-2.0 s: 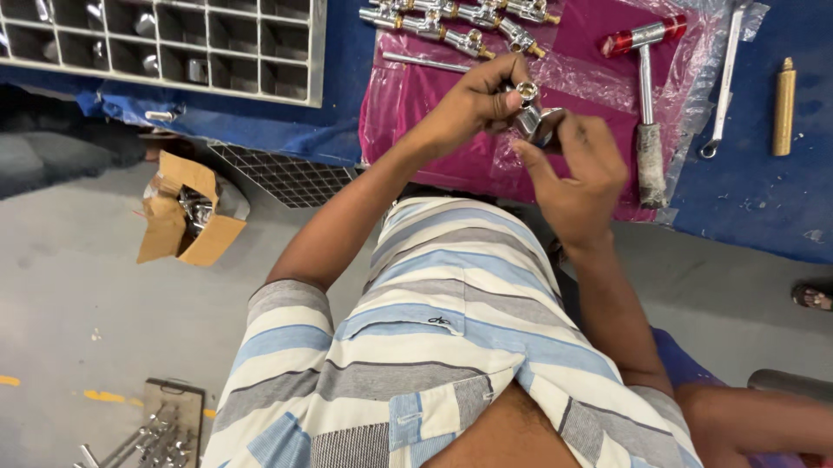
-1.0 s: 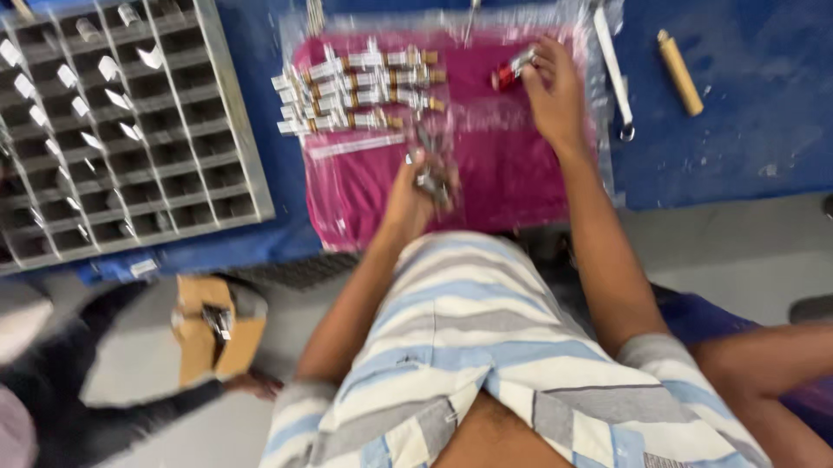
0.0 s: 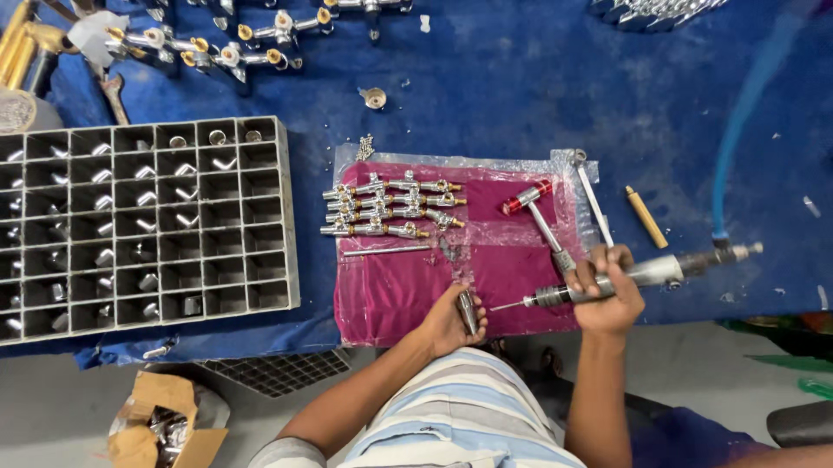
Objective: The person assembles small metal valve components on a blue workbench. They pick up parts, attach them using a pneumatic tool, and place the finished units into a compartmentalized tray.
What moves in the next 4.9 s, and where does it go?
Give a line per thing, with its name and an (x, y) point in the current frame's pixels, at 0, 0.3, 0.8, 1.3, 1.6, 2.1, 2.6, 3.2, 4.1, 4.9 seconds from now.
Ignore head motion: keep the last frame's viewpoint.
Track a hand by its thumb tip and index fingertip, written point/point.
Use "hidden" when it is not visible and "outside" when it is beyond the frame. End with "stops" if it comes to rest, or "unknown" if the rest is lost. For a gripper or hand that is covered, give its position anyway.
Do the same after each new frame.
chrome valve with lever handle: (466, 312) (471, 310) (492, 313) (495, 301) (496, 300) (487, 307) (479, 310) (467, 295) (414, 273) (464, 274)
pneumatic screwdriver with blue hose: (631, 276) (699, 355) (590, 356) (559, 327) (548, 314) (543, 307) (519, 302) (517, 283) (478, 143) (490, 118)
left hand: (464, 284)/(476, 301) (468, 281)/(480, 301) (481, 283)/(492, 297) (484, 276)/(499, 289) (484, 276)/(499, 289) (476, 281)/(492, 296) (470, 283)/(483, 299) (457, 262)/(472, 280) (420, 281)/(407, 273) (461, 276)/(450, 264)
right hand: (620, 267)/(618, 261) (666, 342)/(666, 323) (555, 345)/(558, 335) (537, 305)/(541, 305) (526, 294)/(528, 295) (524, 290)/(526, 290) (497, 283)/(502, 293) (483, 269)/(491, 266) (463, 137)/(473, 128) (469, 279)/(471, 265)

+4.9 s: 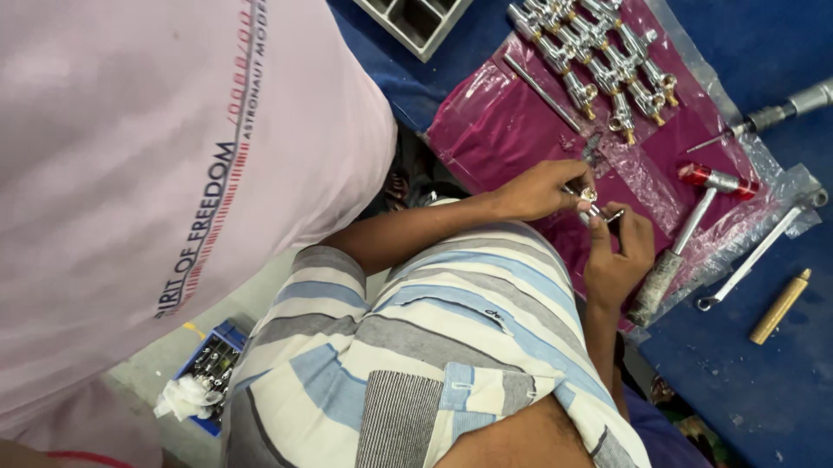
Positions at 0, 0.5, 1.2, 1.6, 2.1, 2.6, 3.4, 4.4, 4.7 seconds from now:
chrome valve with lever handle: (592, 208) (596, 208) (588, 232) (707, 232) hidden hidden hidden hidden hidden
chrome valve body with brass stem: (659, 78) (659, 78) (659, 78) (659, 78) (659, 78) (659, 78) (660, 82) (541, 129) (538, 130)
left hand: (588, 207)/(589, 188) (589, 211)/(588, 193) (564, 226)/(583, 220) (586, 200)/(596, 177) outside (501, 159)/(507, 150) (593, 140)/(601, 122) outside (484, 67)/(499, 52)
right hand: (594, 216)/(608, 208) (598, 217)/(610, 204) (609, 224)/(594, 217) (694, 245)/(715, 250) unknown

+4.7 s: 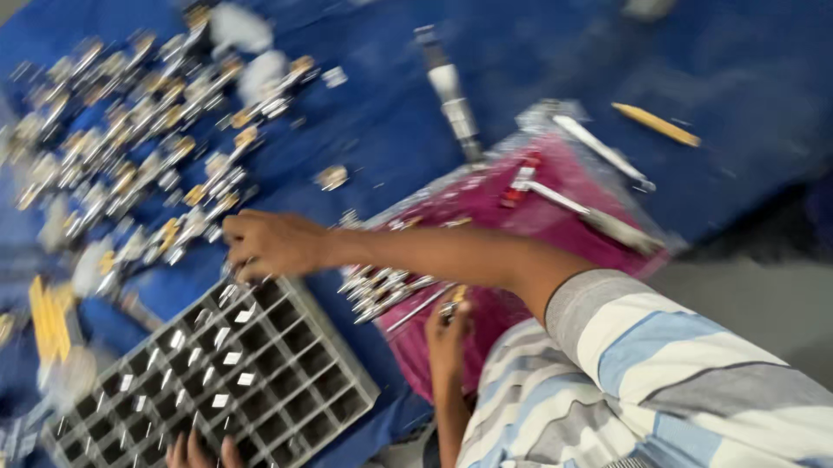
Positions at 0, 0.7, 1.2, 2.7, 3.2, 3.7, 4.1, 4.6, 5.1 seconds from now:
pneumatic screwdriver with blue hose: (450, 97) (450, 97) (450, 97) hidden hidden hidden hidden (453, 85) (592, 172)
red-headed mallet: (573, 208) (573, 208) (573, 208) (573, 208) (573, 208) (609, 230) (602, 241) (584, 200) (584, 200)
chrome valve body with brass stem: (450, 306) (517, 307) (516, 327) (538, 286) (522, 263) (534, 235) (537, 232) (499, 265) (492, 300)
chrome lever handle: hidden (599, 290) (587, 309) (559, 305) (537, 268) (546, 246) (549, 245) (513, 275) (514, 311)
left hand: (392, 337)/(385, 318) (517, 314)/(508, 296) (516, 329)/(503, 318) (534, 285)/(545, 265) (550, 268)/(518, 231) (560, 249)/(512, 215) (560, 254)/(524, 224) (523, 279)/(495, 255) (487, 295)/(509, 295)
right hand: (245, 282)/(246, 269) (591, 289)/(574, 280) (575, 313)/(560, 298) (553, 314)/(556, 282) (561, 275)/(558, 245) (633, 250)/(634, 261) (617, 258)/(628, 266) (461, 98)/(464, 88) (586, 128)/(565, 129)

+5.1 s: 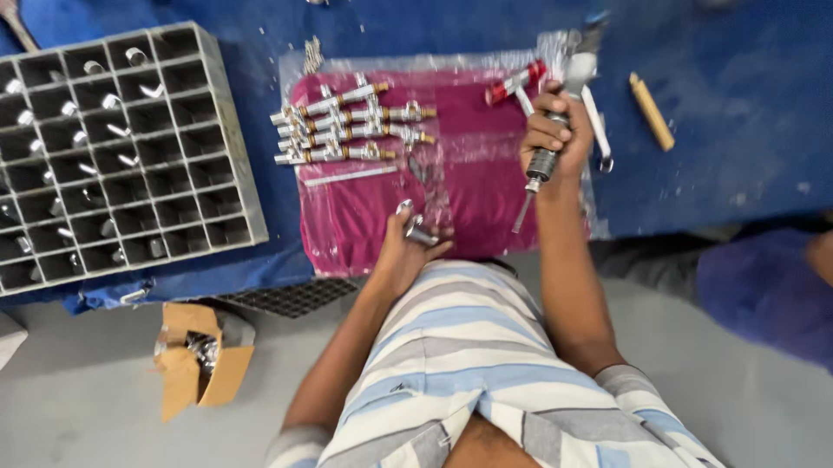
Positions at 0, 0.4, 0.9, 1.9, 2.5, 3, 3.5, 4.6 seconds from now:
pneumatic screwdriver with blue hose: (557, 124) (623, 281) (497, 270) (526, 263) (526, 234) (509, 231) (521, 222) (545, 227)
chrome valve body with brass stem: (407, 214) (465, 224) hidden hidden hidden hidden hidden hidden
chrome lever handle: (422, 234) (468, 242) (500, 236) (521, 251) (501, 239) (509, 242) (515, 242) (519, 245)
left hand: (406, 211)/(427, 221) (462, 210)/(482, 226) (493, 203)/(504, 221) (514, 220)/(524, 236) (495, 206)/(512, 227) (500, 211)/(513, 230) (506, 211)/(518, 229) (506, 215)/(523, 233)
right hand: (579, 89)/(560, 80) (641, 267)/(637, 251) (508, 243)/(517, 238) (531, 240)/(539, 246) (560, 258)/(595, 199) (553, 252)/(566, 214) (567, 245)/(586, 199) (590, 230)/(594, 200)

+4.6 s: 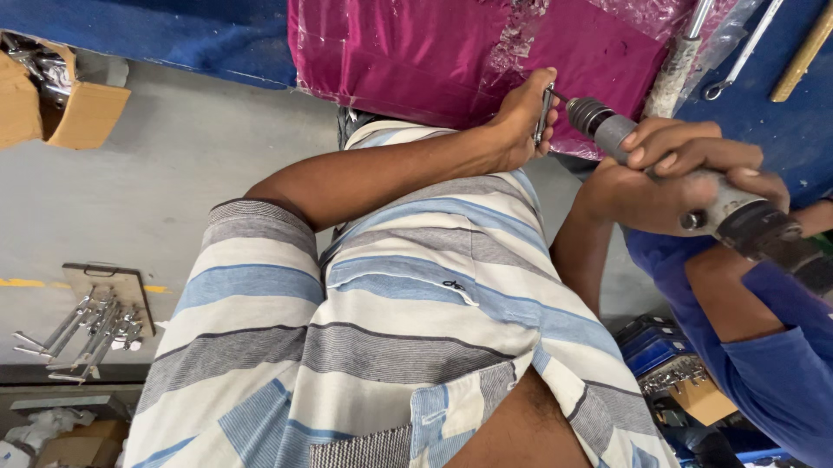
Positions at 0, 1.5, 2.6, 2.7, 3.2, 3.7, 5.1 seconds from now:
pneumatic screwdriver with blue hose: (696, 189) outside outside stops
chrome valve body with brass stem: hidden (410, 13) outside outside hidden hidden hidden
chrome lever handle: (543, 116) (443, 20) outside outside hidden hidden hidden
stainless steel bottle: hidden outside outside outside outside outside (828, 91)
left hand: (551, 72)/(555, 104) (434, 35)/outside outside outside unknown
right hand: (715, 199)/(747, 166) outside outside outside (814, 40)/outside (801, 19)/(831, 65) (458, 188)/(448, 183)

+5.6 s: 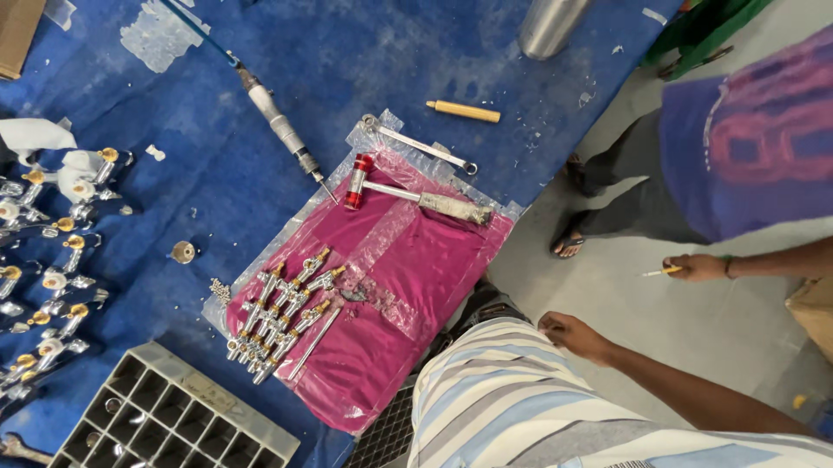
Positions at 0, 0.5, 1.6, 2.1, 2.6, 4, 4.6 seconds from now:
chrome valve body with brass stem: (311, 317) (311, 317) (311, 317) (311, 317) (311, 317) (366, 342) (389, 327)
chrome lever handle: hidden hidden hidden hidden (223, 318) (393, 280) (413, 270)
left hand: (425, 420)/(426, 415) (424, 415)/(427, 412) (421, 409)/(419, 406) (423, 406)/(426, 405) (366, 362)/(356, 357) (380, 326)/(365, 323) (402, 314)/(390, 311)
right hand: (540, 329)/(536, 331) (541, 327)/(538, 323) (255, 375)/(243, 372) (148, 383)/(148, 383) (245, 268)/(251, 280) (400, 288)/(390, 278) (420, 280)/(414, 273)

